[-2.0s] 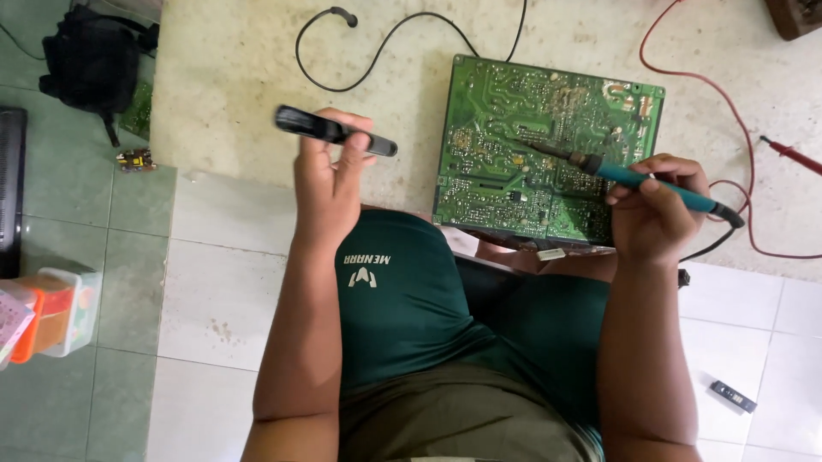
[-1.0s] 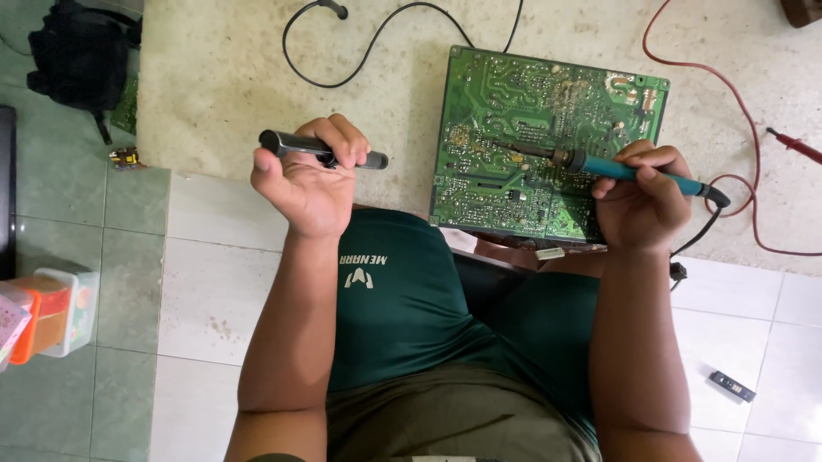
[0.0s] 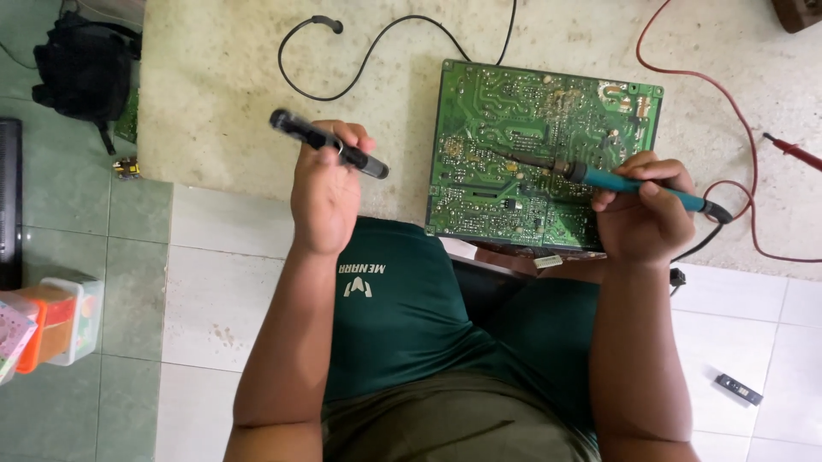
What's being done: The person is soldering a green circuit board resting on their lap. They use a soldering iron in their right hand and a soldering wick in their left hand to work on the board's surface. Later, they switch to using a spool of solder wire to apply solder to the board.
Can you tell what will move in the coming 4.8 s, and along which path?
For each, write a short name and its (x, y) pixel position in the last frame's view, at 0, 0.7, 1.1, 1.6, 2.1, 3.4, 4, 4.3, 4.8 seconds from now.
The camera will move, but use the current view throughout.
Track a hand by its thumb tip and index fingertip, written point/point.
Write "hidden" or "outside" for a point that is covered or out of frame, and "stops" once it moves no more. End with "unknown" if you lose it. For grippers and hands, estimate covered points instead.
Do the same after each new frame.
black and silver desoldering pump: (330, 142) (386, 153) (371, 160) (373, 163) (371, 162) (305, 158) (289, 195) (304, 219) (360, 227)
teal soldering iron: (606, 181) (597, 198) (590, 196) (589, 195) (589, 196) (595, 194) (631, 200) stops
left hand: (333, 150)/(351, 141) (378, 155)/(379, 138) (366, 160)/(363, 147) (370, 164)/(366, 150) (369, 164)/(365, 150) (310, 158)/(301, 143) (252, 206)/(292, 198) (223, 243)/(317, 235) (354, 231)/(351, 216)
right hand: (644, 190)/(636, 179) (617, 199)/(611, 195) (614, 199)/(608, 195) (612, 201)/(607, 194) (613, 200)/(609, 195) (619, 196)/(614, 191) (661, 207)/(657, 199) stops

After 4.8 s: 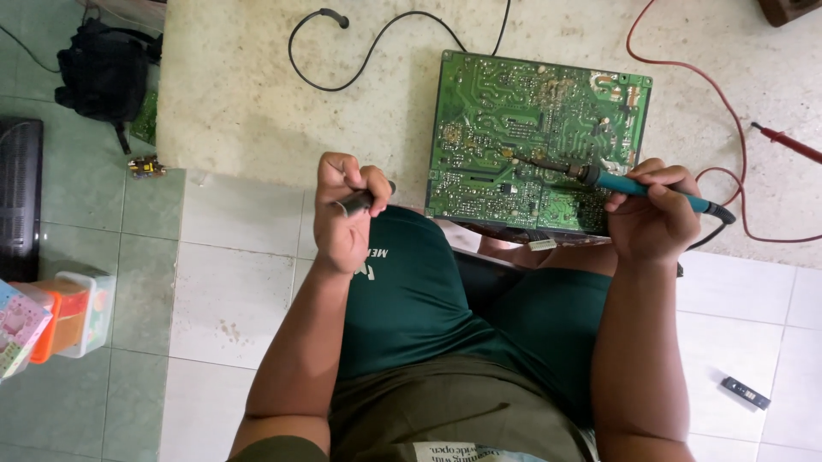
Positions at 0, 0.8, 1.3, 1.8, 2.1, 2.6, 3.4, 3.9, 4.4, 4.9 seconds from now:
black and silver desoldering pump: (362, 199) (322, 174) (465, 143) (484, 143) (485, 143) (488, 142) (492, 147) (492, 146) (434, 138) (355, 155)
teal soldering iron: (620, 185) (647, 193) (655, 187) (658, 204) (656, 204) (657, 204) (658, 204) (657, 203) (658, 202) (671, 199)
left hand: (357, 203)/(354, 188) (344, 175)/(346, 168) (476, 142)/(478, 132) (501, 148)/(502, 136) (501, 149)/(502, 136) (504, 150)/(503, 136) (507, 153)/(507, 139) (507, 154)/(507, 140) (440, 140)/(445, 122) (301, 169)/(373, 166)
right hand: (651, 192)/(645, 184) (685, 212)/(676, 196) (686, 206)/(684, 188) (675, 207)/(685, 208) (668, 203)/(679, 207) (667, 204)/(679, 207) (668, 203)/(678, 206) (668, 202)/(678, 206) (668, 202)/(678, 204) (687, 202)/(695, 201)

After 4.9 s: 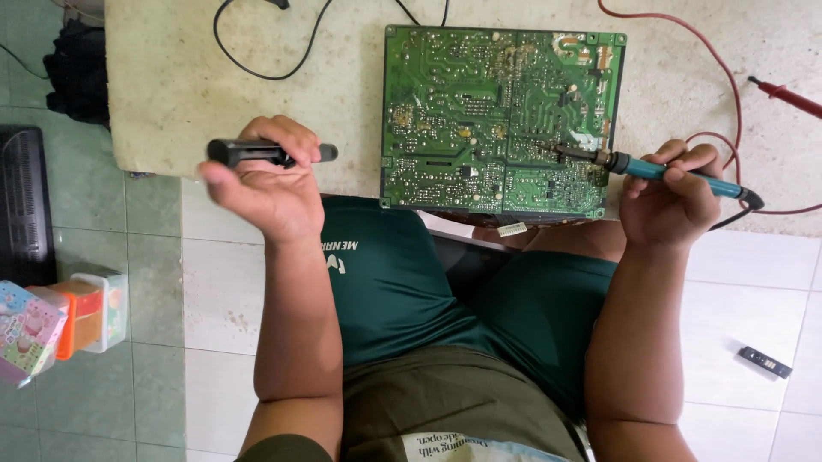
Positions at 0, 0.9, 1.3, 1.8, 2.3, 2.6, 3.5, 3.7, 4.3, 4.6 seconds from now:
black and silver desoldering pump: (272, 153) (288, 129) (244, 122) (433, 97) (436, 124) (436, 122) (408, 128) (268, 133) (312, 155) (344, 173)
left hand: (206, 174)/(300, 162) (309, 130)/(308, 124) (264, 120)/(249, 106) (445, 103)/(438, 84) (444, 128)/(436, 110) (444, 127)/(437, 111) (414, 138)/(408, 116) (292, 136)/(277, 125) (313, 158)/(335, 170) (344, 173)/(363, 177)
right hand: (670, 174)/(677, 173) (671, 173)/(677, 173) (672, 172)/(677, 170) (659, 169)/(673, 170) (648, 170)/(664, 173) (649, 169)/(663, 173) (654, 172)/(667, 171) (654, 173)/(669, 170) (661, 173)/(670, 170) (664, 174)/(671, 170)

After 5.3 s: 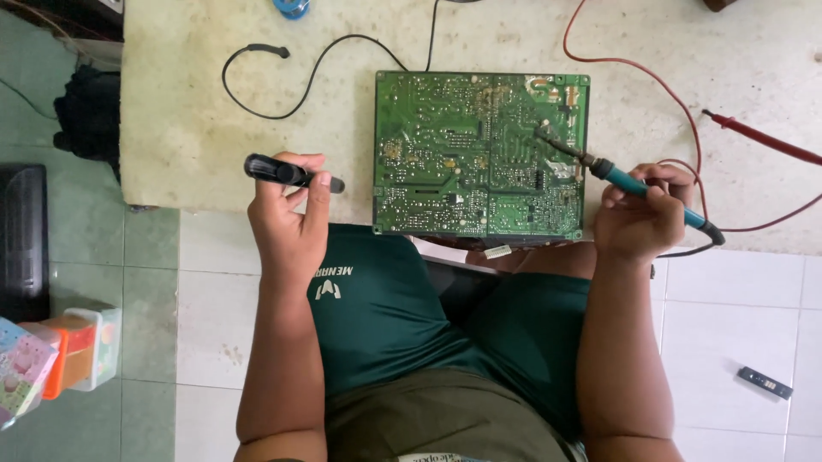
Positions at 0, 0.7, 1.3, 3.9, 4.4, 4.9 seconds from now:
black and silver desoldering pump: (294, 173) (434, 121) (442, 125) outside outside outside
teal soldering iron: (628, 182) (616, 181) (615, 182) hidden outside outside
left hand: (322, 178)/(315, 166) (454, 127)/(445, 109) (463, 130)/(452, 111) outside outside outside
right hand: (652, 194)/(655, 179) (624, 186)/(635, 189) (622, 186)/(632, 188) unknown

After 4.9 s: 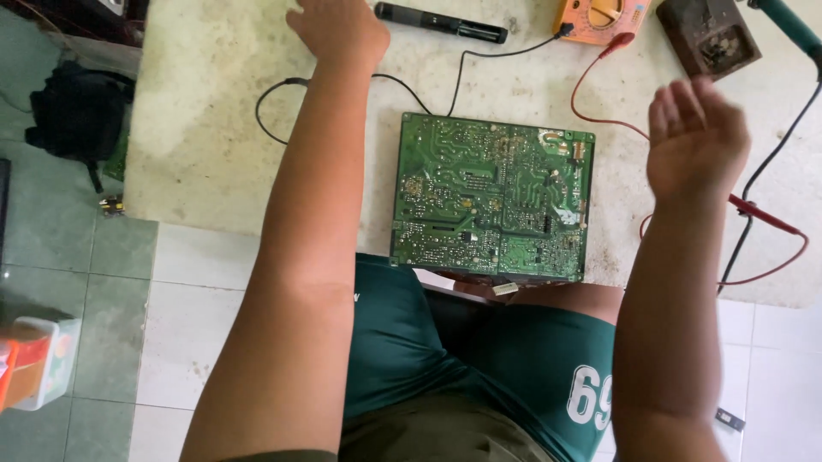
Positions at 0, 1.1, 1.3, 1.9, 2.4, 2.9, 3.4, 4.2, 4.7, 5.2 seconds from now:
teal soldering iron: (786, 21) (786, 21) (786, 21) (786, 21) (786, 21) outside outside (657, 268) (650, 223) (669, 226)
blue spool of solder wire: hidden outside (361, 158) (330, 183) (333, 186) (336, 184) (335, 184) (370, 202) (515, 215) (528, 222)
left hand: (361, 28)/(350, 1) outside (373, 102)/(392, 144) (337, 156)/(337, 168) (349, 166)/(353, 180) (354, 169)/(359, 180) (355, 165)/(358, 175) (395, 186)/(401, 194) (537, 208)/(533, 216) (548, 216)/(546, 221)
right hand: (707, 99)/(697, 81) (657, 282)/(662, 265) (707, 283)/(716, 266) (701, 330)/(701, 314) (726, 112)/(725, 97) outside outside (674, 274)/(688, 266) (669, 246)/(670, 228) (682, 242)/(681, 231)

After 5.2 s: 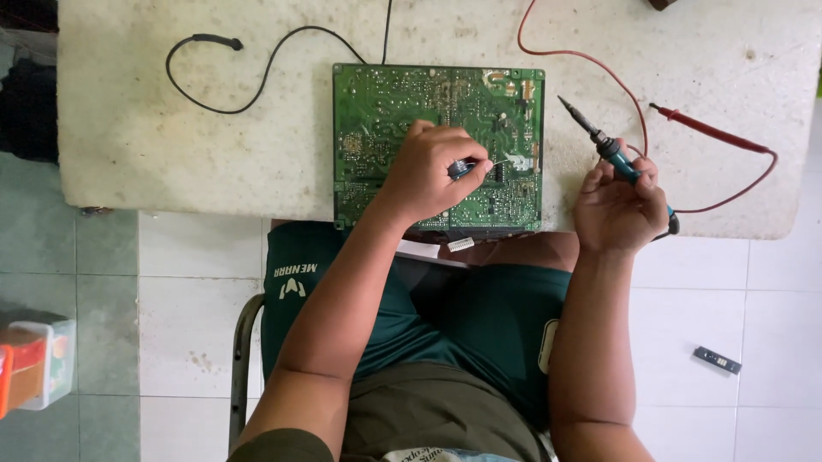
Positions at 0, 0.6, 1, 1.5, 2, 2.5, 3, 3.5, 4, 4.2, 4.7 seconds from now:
teal soldering iron: (618, 160) (617, 185) (613, 187) (607, 187) stops
right hand: (639, 179)/(637, 168) (618, 186)/(630, 185) (609, 186)/(623, 189) (601, 185)/(618, 188) stops

